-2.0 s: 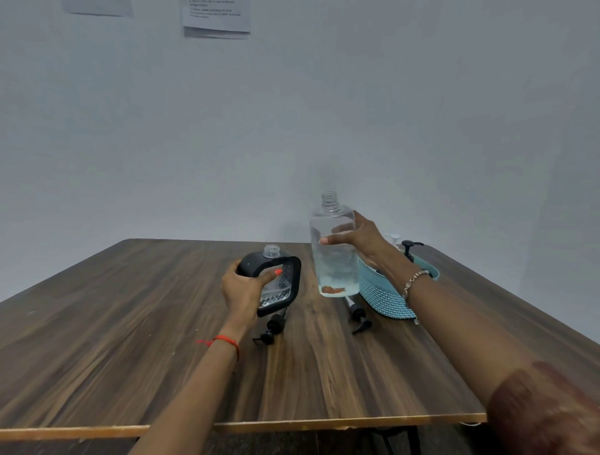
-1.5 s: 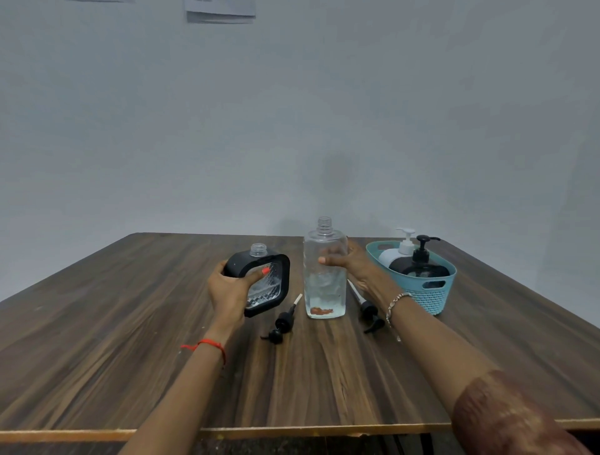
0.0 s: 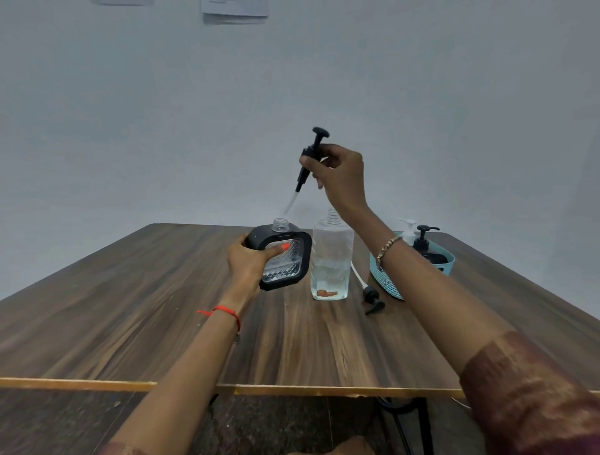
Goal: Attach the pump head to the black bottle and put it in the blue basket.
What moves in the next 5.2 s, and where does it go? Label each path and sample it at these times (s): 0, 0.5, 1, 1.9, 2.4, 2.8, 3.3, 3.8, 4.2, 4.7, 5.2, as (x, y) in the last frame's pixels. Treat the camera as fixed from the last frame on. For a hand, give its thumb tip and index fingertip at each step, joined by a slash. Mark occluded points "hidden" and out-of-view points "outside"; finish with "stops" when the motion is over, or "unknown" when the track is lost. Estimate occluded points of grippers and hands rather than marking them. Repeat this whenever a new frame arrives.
black-framed square bottle: (280, 256) (292, 257) (299, 258) (312, 264) (319, 266) (325, 268) (350, 270) (398, 215) (415, 189) (400, 209) (399, 229)
black pump head with short tube: (311, 157) (298, 212) (297, 218) (313, 221) (320, 220) (325, 223) (354, 226) (404, 177) (420, 158) (403, 182) (400, 211)
left hand: (288, 246)/(266, 235) (300, 247)/(280, 233) (302, 248)/(285, 235) (317, 254)/(299, 239) (325, 253)/(309, 241) (330, 257)/(314, 243) (356, 259)/(338, 243) (397, 199)/(379, 187) (409, 178)/(397, 165) (394, 199)/(385, 189) (399, 224)/(390, 231)
right hand: (304, 158)/(306, 153) (283, 222)/(302, 220) (316, 223)/(310, 214) (303, 231)/(312, 226) (303, 227)/(310, 225) (317, 234)/(319, 222) (348, 240)/(354, 221) (410, 214)/(409, 194) (432, 187)/(430, 171) (416, 205)/(412, 197) (419, 232)/(409, 228)

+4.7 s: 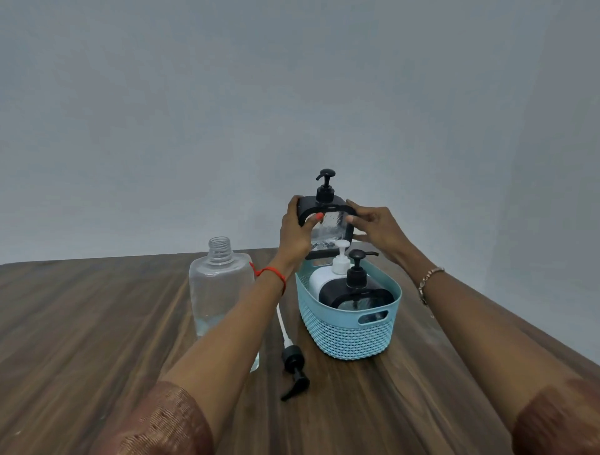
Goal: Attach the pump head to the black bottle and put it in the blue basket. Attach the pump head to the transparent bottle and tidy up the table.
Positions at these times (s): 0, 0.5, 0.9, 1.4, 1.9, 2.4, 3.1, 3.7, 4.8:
black-framed square bottle: (325, 227) (328, 253) (328, 269) (309, 278) stops
tall transparent bottle: (223, 305) (223, 305) (223, 305) (223, 305) (223, 305) (216, 324) (213, 326) (216, 323) (223, 318)
black pump head with short tube: (325, 190) (327, 229) (328, 248) (323, 252) stops
black pump head with long tube: (292, 357) (292, 357) (292, 357) (292, 357) (290, 357) (305, 204) (295, 74) (225, 219) (223, 235)
left hand: (319, 212)/(307, 199) (329, 246)/(321, 254) (318, 267)/(320, 276) (313, 266)/(309, 270) (218, 259)/(218, 236) (212, 293)/(176, 256) (218, 294)/(197, 263) (231, 294)/(208, 267) (233, 288)/(208, 264)
right hand: (349, 219)/(344, 207) (355, 254)/(343, 249) (365, 263)/(356, 267) (385, 214)/(370, 205) (297, 363)/(280, 357) (294, 199)/(293, 208) (279, 44)/(284, 90) (198, 220)/(231, 239) (219, 249)/(215, 226)

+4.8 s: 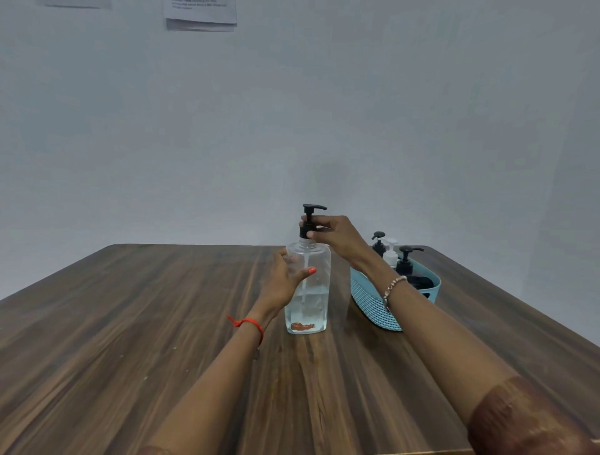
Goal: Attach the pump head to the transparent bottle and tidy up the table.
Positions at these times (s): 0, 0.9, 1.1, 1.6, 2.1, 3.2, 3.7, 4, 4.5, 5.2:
tall transparent bottle: (307, 286) (308, 286) (307, 287) (308, 287) (309, 287) (309, 288) (309, 288) (309, 286) (325, 218) (347, 221)
black pump head with long tube: (307, 228) (307, 229) (308, 228) (308, 230) (309, 230) (310, 230) (310, 232) (310, 230) (330, 174) (347, 190)
left hand: (316, 265)/(293, 249) (317, 266)/(298, 249) (317, 265)/(299, 250) (319, 266)/(299, 249) (324, 271)/(299, 249) (324, 277)/(297, 252) (315, 288)/(295, 263) (301, 279)/(298, 265) (315, 210)/(319, 203) (342, 217)/(336, 210)
right hand: (309, 237)/(304, 221) (303, 233)/(303, 222) (293, 236)/(306, 227) (301, 235)/(299, 228) (301, 237)/(299, 230) (297, 235)/(303, 228) (304, 263)/(319, 244) (310, 282)/(316, 261) (332, 216)/(338, 201) (354, 220)/(355, 212)

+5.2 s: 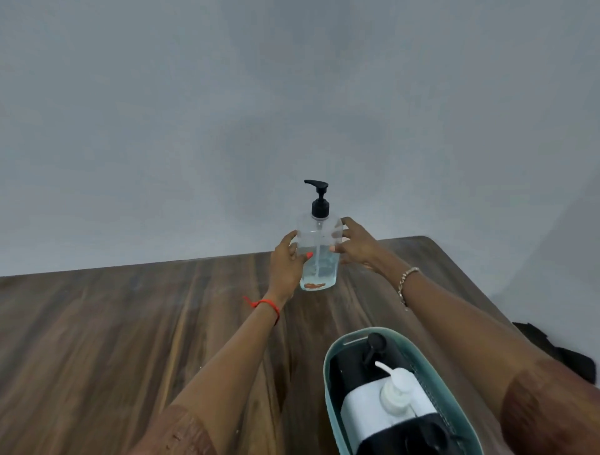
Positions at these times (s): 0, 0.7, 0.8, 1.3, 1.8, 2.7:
black-framed square bottle: (364, 367) (364, 367) (364, 367) (365, 369) (323, 394) (174, 410)
black pump head with short tube: (376, 349) (376, 349) (376, 349) (380, 350) (329, 377) (167, 395)
blue woven basket: (398, 403) (398, 403) (398, 403) (395, 416) (337, 445) outside
left hand: (311, 250)/(302, 231) (316, 256)/(303, 236) (314, 265)/(294, 252) (355, 417)/(313, 384) outside/(303, 441) outside/(137, 441)
right hand: (331, 251)/(334, 230) (330, 263)/(326, 255) (338, 276)/(337, 278) (426, 395)/(411, 384) (394, 454)/(378, 432) outside/(239, 432)

